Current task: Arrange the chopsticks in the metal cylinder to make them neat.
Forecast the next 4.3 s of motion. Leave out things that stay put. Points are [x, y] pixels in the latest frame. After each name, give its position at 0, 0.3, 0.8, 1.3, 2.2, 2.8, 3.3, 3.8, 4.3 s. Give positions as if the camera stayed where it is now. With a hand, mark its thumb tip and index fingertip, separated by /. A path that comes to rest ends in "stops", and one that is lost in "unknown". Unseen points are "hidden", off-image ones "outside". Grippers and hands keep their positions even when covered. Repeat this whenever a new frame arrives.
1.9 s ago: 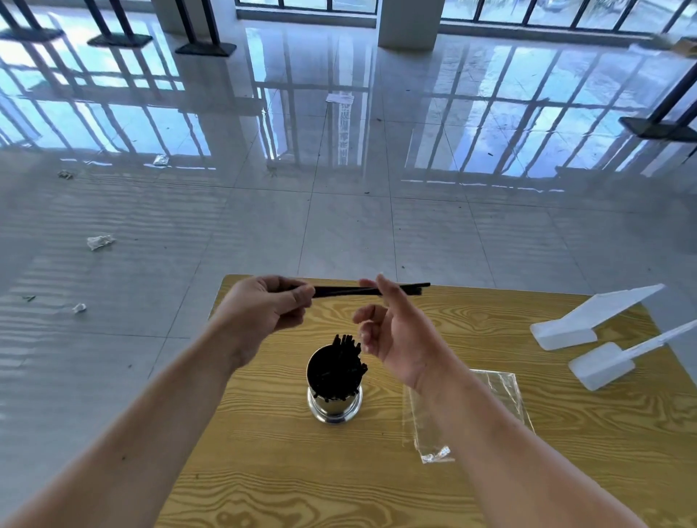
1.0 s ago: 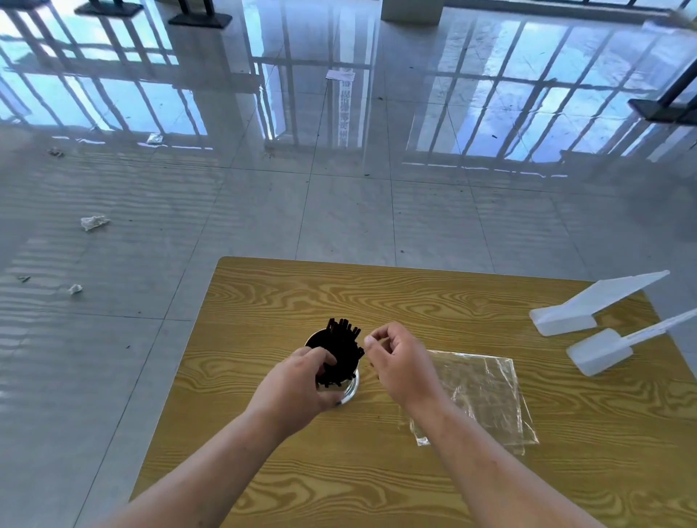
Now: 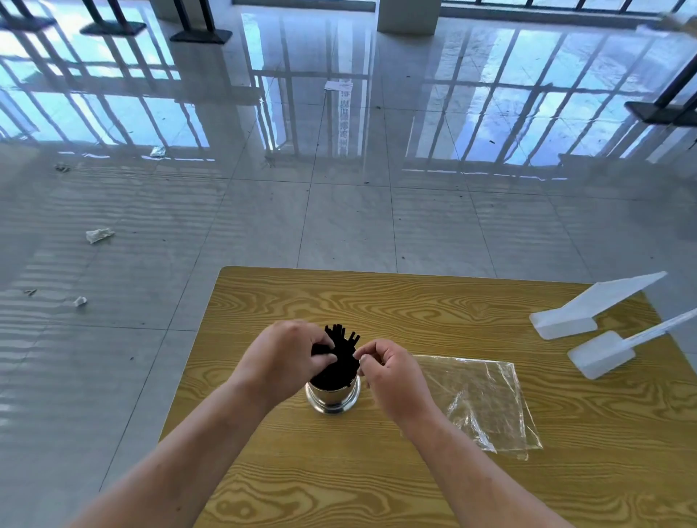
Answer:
bunch of black chopsticks: [322, 352] [314, 334] [318, 270] [362, 305] hidden hidden hidden hidden hidden
bunch of black chopsticks: hidden hidden hidden hidden hidden [328, 334] [319, 314] [334, 279] [354, 327]
left hand: [333, 356]/[333, 346] [326, 320]/[319, 313] [300, 245]/[295, 243] [314, 317]/[317, 313] [338, 349]/[326, 319] [334, 329]/[330, 330] [325, 291]/[312, 292] [294, 255]/[292, 258] [318, 345]/[315, 336]
right hand: [364, 359]/[351, 360] [366, 353]/[354, 355] [366, 343]/[350, 339] [379, 280]/[360, 296] [358, 352]/[349, 351] [359, 344]/[350, 349] [373, 328]/[363, 336] [342, 316]/[338, 318] [371, 287]/[361, 316]

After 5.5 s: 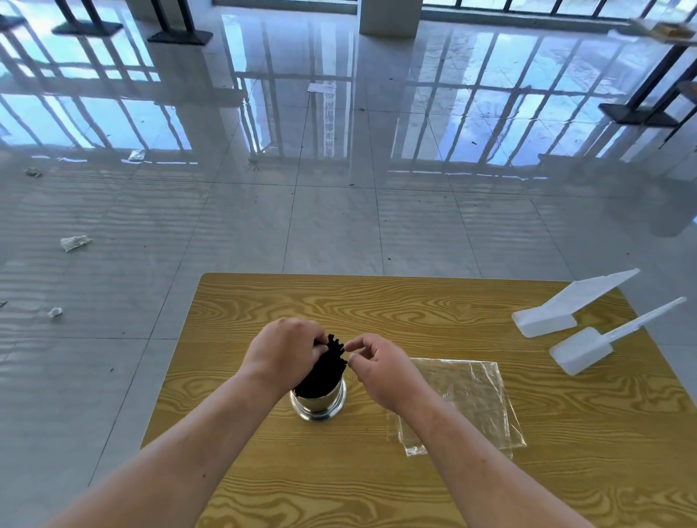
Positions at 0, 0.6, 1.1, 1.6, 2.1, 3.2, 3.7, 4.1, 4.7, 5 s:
bunch of black chopsticks: hidden hidden [327, 344] [308, 322] [326, 292] hidden hidden hidden hidden hidden
bunch of black chopsticks: hidden hidden hidden hidden hidden hidden [276, 296] [344, 310] hidden hidden
left hand: [325, 342]/[325, 342] [331, 356]/[334, 344] [331, 340]/[328, 336] [305, 298]/[295, 297] [272, 276]/[273, 278] [301, 375]/[304, 372] [249, 282]/[246, 275] [293, 337]/[296, 332] [335, 403]/[330, 381] [326, 391]/[326, 383]
right hand: [353, 357]/[344, 352] [353, 360]/[335, 355] [357, 354]/[345, 354] [356, 349]/[342, 350] [333, 315]/[327, 314] [339, 351]/[338, 350] [364, 332]/[353, 329] [352, 284]/[336, 300] [339, 345]/[335, 354] [340, 366]/[330, 358]

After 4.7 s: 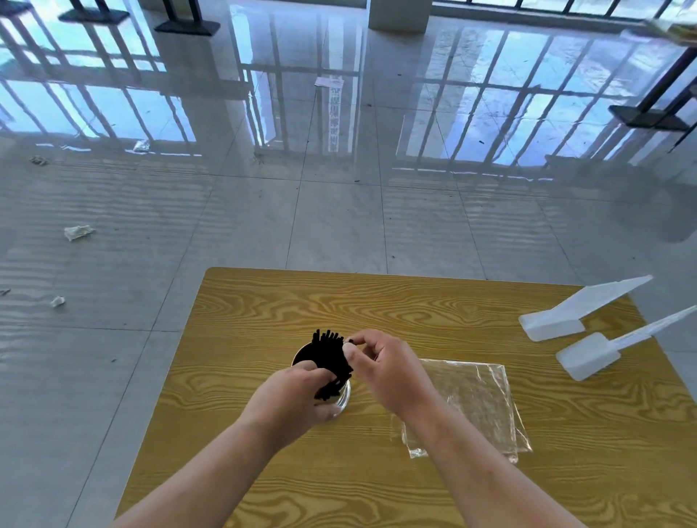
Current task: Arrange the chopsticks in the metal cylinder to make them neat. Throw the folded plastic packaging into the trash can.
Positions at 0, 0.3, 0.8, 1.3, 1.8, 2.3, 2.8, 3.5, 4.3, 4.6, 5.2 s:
bunch of black chopsticks: hidden hidden [307, 343] [295, 289] [354, 313] [364, 320] [375, 316] [369, 322] hidden hidden hidden
left hand: [341, 403]/[336, 381] [332, 391]/[333, 383] [317, 345]/[313, 342] [267, 265]/[269, 263] [309, 316]/[313, 323] [324, 315]/[326, 324] [288, 306]/[308, 318] [296, 325]/[308, 331] [412, 350]/[398, 322] [451, 386]/[441, 347] [465, 429]/[442, 367]
right hand: [347, 346]/[343, 354] [348, 366]/[337, 357] [364, 346]/[353, 346] [375, 350]/[357, 347] [364, 287]/[349, 297] [387, 288]/[352, 308] [388, 300]/[374, 306] [359, 307]/[348, 322] [408, 350]/[415, 337] [461, 374]/[471, 353] [489, 411]/[494, 378]

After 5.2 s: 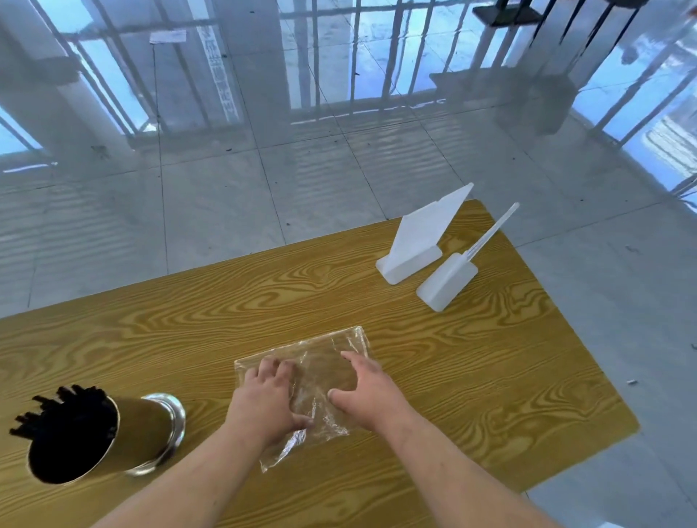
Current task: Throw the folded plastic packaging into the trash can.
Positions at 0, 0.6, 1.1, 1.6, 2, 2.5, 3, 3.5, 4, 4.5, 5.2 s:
clear plastic packaging: [309, 390] [315, 395] [298, 434] [401, 491] [503, 526] outside outside [477, 511] [440, 501] [428, 503] [426, 526]
left hand: [318, 416]/[290, 353] [308, 398]/[304, 398] [312, 444]/[306, 442] [377, 514]/[368, 451] outside outside/[537, 504] [482, 507]/[474, 439] [498, 482]/[494, 425] stops
right hand: [330, 393]/[343, 347] [341, 403]/[352, 363] [340, 387]/[327, 385] [404, 468]/[389, 460] [499, 480]/[482, 478] [534, 527]/[538, 496] outside [475, 503]/[472, 511] [418, 507]/[438, 491] [407, 507]/[432, 491] [443, 517]/[472, 507]

